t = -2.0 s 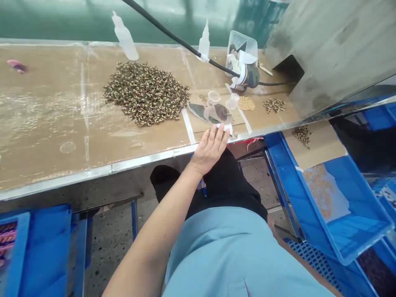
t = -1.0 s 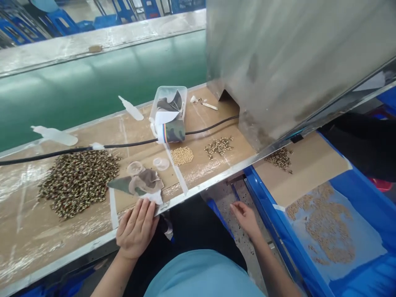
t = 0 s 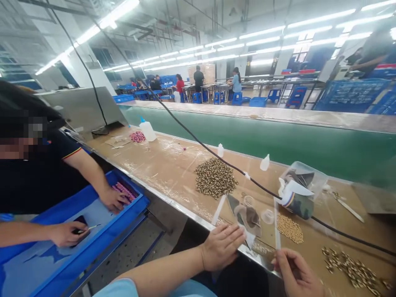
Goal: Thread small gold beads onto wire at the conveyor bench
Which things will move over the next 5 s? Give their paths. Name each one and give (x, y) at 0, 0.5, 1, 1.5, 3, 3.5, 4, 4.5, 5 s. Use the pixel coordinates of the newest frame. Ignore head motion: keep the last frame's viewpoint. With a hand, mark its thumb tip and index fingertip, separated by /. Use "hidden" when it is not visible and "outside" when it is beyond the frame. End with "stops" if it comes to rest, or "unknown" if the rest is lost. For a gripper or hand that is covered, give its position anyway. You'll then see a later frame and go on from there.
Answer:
thin wooden pick: (267, 250) (259, 237) (275, 239) (282, 237) (245, 201) (249, 204) (247, 206) (250, 203) (247, 203)
left hand: (237, 255)/(245, 238) (211, 196)/(215, 199) (215, 197)/(217, 200) (216, 198)/(219, 200) (240, 201)/(238, 201) stops
right hand: (277, 254)/(276, 258) (266, 234)/(269, 240) (280, 239)/(282, 248) (288, 239)/(288, 248) (250, 203)/(249, 205) (259, 209)/(257, 210) (253, 210)/(252, 212) (258, 207)/(256, 208) (253, 204)/(252, 207)

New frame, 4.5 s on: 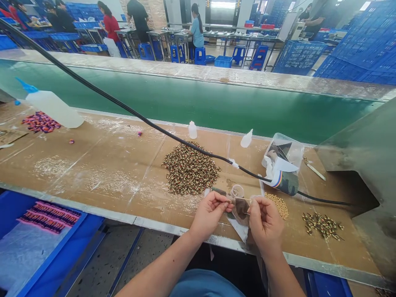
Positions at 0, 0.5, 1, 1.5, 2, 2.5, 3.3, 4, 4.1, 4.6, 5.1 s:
thin wooden pick: (243, 199) (237, 198) (240, 202) (237, 202) (238, 202) (239, 202) (239, 199) (254, 213) (254, 213) (254, 213) hidden
small brass-coloured metal piece: (231, 201) (230, 202) (230, 201) (228, 201) (229, 202) (228, 202) (232, 202) (233, 203) (233, 203) (232, 204) (243, 217)
left hand: (233, 202)/(226, 202) (232, 201)/(226, 202) (232, 201)/(226, 201) (232, 200)/(226, 201) (232, 201)/(225, 201) (232, 202)/(226, 202) (235, 205)/(228, 202) (236, 205)/(229, 203) (236, 206)/(229, 203) (236, 207)/(228, 204) (248, 218)/(239, 215)
right hand: (253, 203)/(249, 202) (245, 198)/(242, 198) (249, 206)/(248, 207) (247, 204)/(245, 206) (247, 204)/(245, 206) (250, 206)/(247, 206) (249, 200)/(243, 201) (294, 222)/(287, 222) (295, 222)/(286, 221) (289, 223)/(281, 219) (280, 227)/(277, 229)

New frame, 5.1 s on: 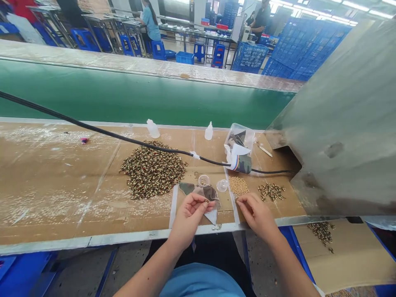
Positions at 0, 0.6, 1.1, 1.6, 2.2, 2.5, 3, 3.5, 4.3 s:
small gold bead: (237, 200) (210, 201) stops
right hand: (240, 202)/(239, 205) (214, 204)/(211, 204) (210, 208)/(208, 208) stops

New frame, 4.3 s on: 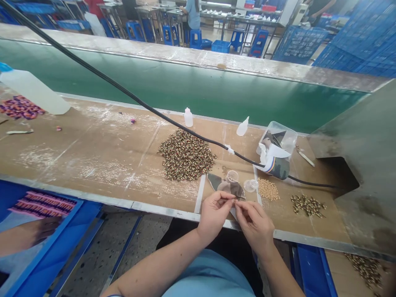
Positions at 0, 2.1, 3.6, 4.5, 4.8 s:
small brass-coloured metal piece: (236, 198) (231, 207) stops
small gold bead: (236, 200) hidden (259, 201) (256, 201) (256, 199)
left hand: (237, 200)/(233, 199) (233, 208)/(225, 204) stops

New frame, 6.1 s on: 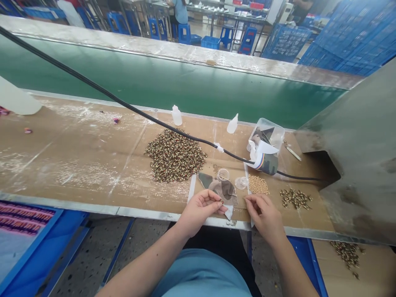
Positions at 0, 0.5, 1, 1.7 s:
small gold bead: (245, 198) (226, 204) stops
right hand: (248, 201)/(245, 203) (229, 205)/(226, 207) stops

